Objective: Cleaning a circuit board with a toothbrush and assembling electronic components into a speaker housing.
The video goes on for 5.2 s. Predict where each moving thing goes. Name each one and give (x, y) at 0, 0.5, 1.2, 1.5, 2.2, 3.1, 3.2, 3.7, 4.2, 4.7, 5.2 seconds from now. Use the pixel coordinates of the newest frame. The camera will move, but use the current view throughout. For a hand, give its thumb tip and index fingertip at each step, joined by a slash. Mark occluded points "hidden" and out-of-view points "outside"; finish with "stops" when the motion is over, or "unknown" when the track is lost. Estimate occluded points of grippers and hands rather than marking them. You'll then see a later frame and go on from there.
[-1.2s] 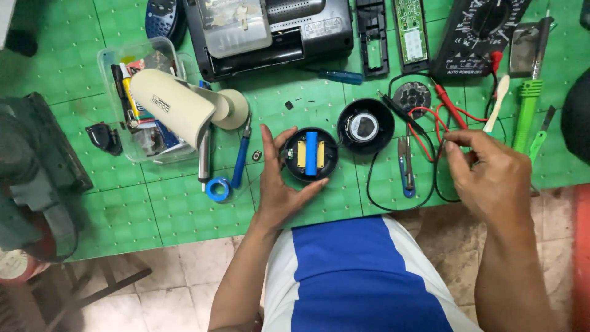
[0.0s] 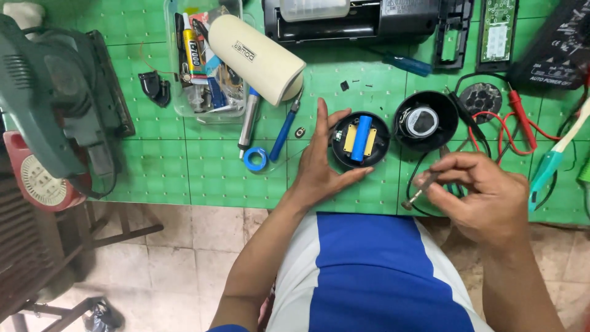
small metal screwdriver: (424, 187) (439, 152) (443, 153) (426, 153) (435, 145) (434, 148) (434, 148) (449, 152) (459, 155) (407, 174) (441, 165)
left hand: (371, 170)/(320, 101) (371, 169)/(319, 101) (372, 169)/(320, 104) (372, 171)/(323, 107) (373, 173)/(323, 107) (373, 173)/(326, 109) (373, 173)/(328, 110) (372, 172)/(328, 111) (372, 173)/(328, 109) stops
right hand: (422, 177)/(436, 162) (427, 149)/(417, 144) (425, 149)/(415, 143) (411, 152)/(405, 147) (422, 143)/(412, 156) (423, 147)/(412, 152) (419, 147)/(411, 156) (432, 148)/(423, 146) (437, 154)/(444, 167) (418, 175)/(414, 172) (466, 119)/(477, 109)

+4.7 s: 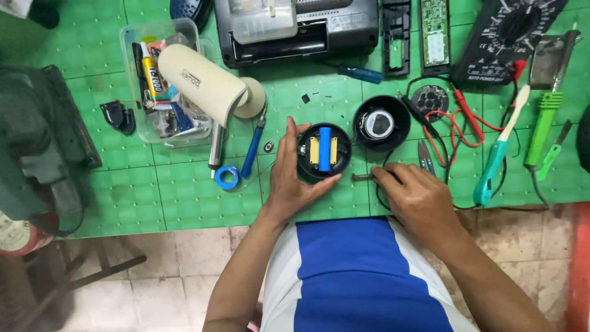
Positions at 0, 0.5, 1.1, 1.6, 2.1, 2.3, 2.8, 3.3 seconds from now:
small metal screwdriver: (373, 176) (403, 164) (403, 164) (403, 164) hidden hidden hidden hidden
black multimeter probe: (416, 113) (418, 112) (427, 128) (437, 146) (391, 159) (385, 158) (382, 156) (380, 155)
left hand: (340, 176)/(288, 118) (341, 176)/(292, 119) (345, 179)/(307, 119) (345, 177)/(310, 119) (345, 177)/(312, 122) stops
right hand: (383, 176)/(379, 174) (421, 119)/(428, 109) (448, 112)/(454, 90) (432, 141)/(436, 125) (385, 154)/(378, 150) (377, 156)/(370, 151) (374, 152)/(365, 150) (371, 153)/(363, 150)

